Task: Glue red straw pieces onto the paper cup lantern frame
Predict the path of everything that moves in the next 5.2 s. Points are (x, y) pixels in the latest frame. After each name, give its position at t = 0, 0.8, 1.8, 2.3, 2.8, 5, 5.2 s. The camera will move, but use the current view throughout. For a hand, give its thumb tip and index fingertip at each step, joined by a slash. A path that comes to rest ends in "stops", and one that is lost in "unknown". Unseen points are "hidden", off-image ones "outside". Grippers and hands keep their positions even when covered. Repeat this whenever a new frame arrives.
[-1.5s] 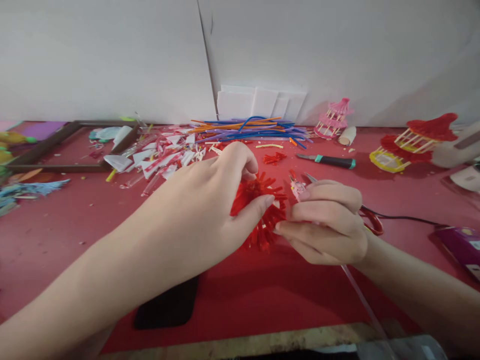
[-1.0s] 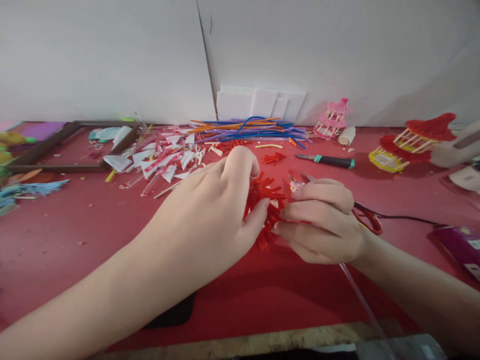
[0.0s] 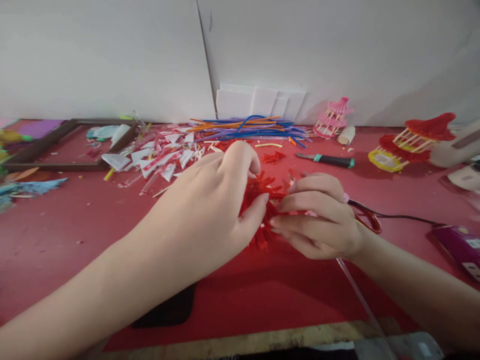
pink hot glue gun: (293, 183) (293, 183) (309, 201) (348, 158) (328, 243) hidden (333, 248)
red lantern frame: (257, 211) (246, 209) stops
left hand: (255, 192)/(252, 184) (261, 183)/(261, 175) (252, 169)/(254, 154) (191, 152)/(211, 151) (260, 267)/(222, 175) (260, 247)/(229, 180) (260, 247)/(230, 179)
right hand: (279, 221)/(274, 230) (306, 199)/(300, 198) (330, 201)/(321, 202) (333, 174)/(328, 167) (309, 229)/(304, 221) unknown

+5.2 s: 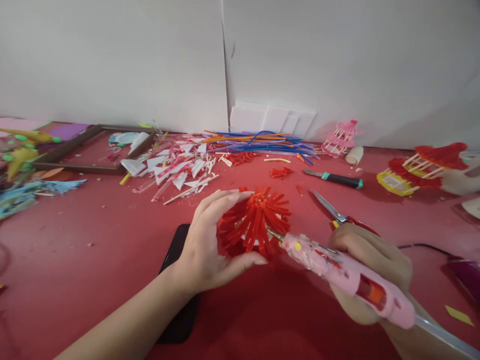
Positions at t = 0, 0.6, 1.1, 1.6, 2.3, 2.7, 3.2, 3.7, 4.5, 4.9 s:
pink hot glue gun: (346, 275) (351, 279) (354, 274) (352, 281) (321, 224) (314, 212) (322, 219) stops
short red straw piece: hidden hidden hidden hidden hidden hidden (296, 244) (318, 206) (278, 133) (304, 159)
left hand: (270, 267)/(246, 195) (269, 266)/(245, 195) (267, 265)/(245, 196) (266, 266)/(244, 196) (264, 265)/(240, 195) (259, 262)/(239, 197) (253, 264)/(235, 200) (267, 207)/(279, 193) (254, 128)/(251, 141) (277, 153)/(274, 169)
right hand: (337, 256)/(341, 273) (339, 256)/(349, 276) (341, 255)/(347, 274) (338, 251)/(329, 256) unknown

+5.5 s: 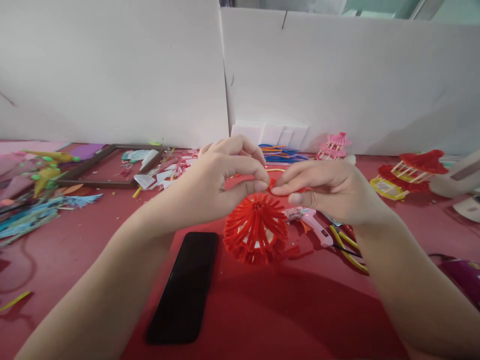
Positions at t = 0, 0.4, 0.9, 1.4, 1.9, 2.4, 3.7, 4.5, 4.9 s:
short red straw piece: (276, 189) (271, 194) (270, 219) (268, 223) (271, 227) (271, 226) (273, 229) stops
left hand: (261, 182)/(263, 194) (254, 181)/(259, 189) (225, 170)/(241, 171) (255, 194)/(262, 180) (265, 218)/(278, 186) (262, 219)/(278, 188) (267, 218)/(276, 196) stops
right hand: (280, 201)/(277, 200) (280, 203)/(293, 206) (285, 236)/(281, 246) (279, 237)/(279, 245) (281, 237)/(279, 249) (279, 240)/(276, 250) (283, 242)/(277, 249) (288, 241)/(275, 249) (283, 242)/(280, 245)

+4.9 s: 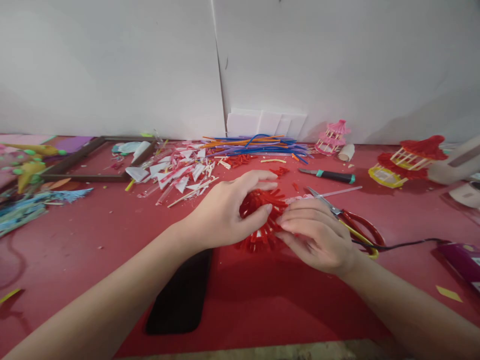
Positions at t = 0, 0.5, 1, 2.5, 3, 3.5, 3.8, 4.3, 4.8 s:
pink hot glue gun: (301, 198) (301, 198) hidden (307, 205) (334, 173) (348, 225) (336, 232) (341, 229) (342, 228)
left hand: (267, 207)/(275, 186) (272, 203)/(275, 185) (277, 202)/(277, 186) (270, 209)/(263, 193) (256, 209)/(266, 193) (261, 218)/(261, 198) (262, 220)/(257, 200) stops
right hand: (282, 230)/(280, 233) (280, 229)/(281, 228) (279, 222)/(277, 228) (303, 208)/(317, 222) (322, 190)/(328, 185) (321, 227)/(320, 224) (320, 231)/(319, 230) (326, 229)/(333, 231) unknown

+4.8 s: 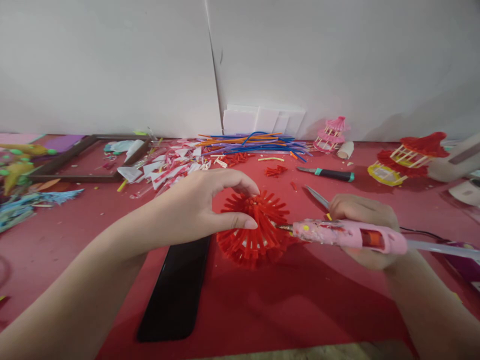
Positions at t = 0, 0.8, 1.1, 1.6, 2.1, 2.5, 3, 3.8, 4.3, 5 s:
pink hot glue gun: (341, 234) (343, 233) (345, 231) (349, 201) (313, 203) (305, 201) stops
short red straw piece: hidden hidden hidden hidden hidden (286, 240) (306, 206) (279, 211) (287, 234) (271, 214)
left hand: (259, 222)/(253, 199) (260, 223)/(252, 198) (259, 224)/(252, 199) (257, 220)/(251, 200) (249, 190)/(250, 185) (231, 153)/(243, 158) (279, 215)/(277, 206) (252, 193)/(269, 218) (254, 206)/(267, 231) (249, 194)/(249, 179)

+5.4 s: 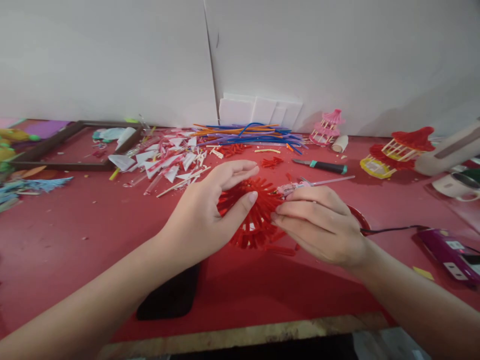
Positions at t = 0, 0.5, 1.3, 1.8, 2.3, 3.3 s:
left hand: (254, 194)/(256, 172) (256, 189)/(259, 182) (257, 194)/(261, 184) (255, 195)/(262, 183) (258, 195)/(262, 183) (261, 193)/(255, 180)
right hand: (279, 219)/(276, 228) (278, 221)/(279, 231) (277, 214)/(274, 223) (277, 233)/(286, 228) (301, 219)/(296, 229) (289, 160)/(309, 178)

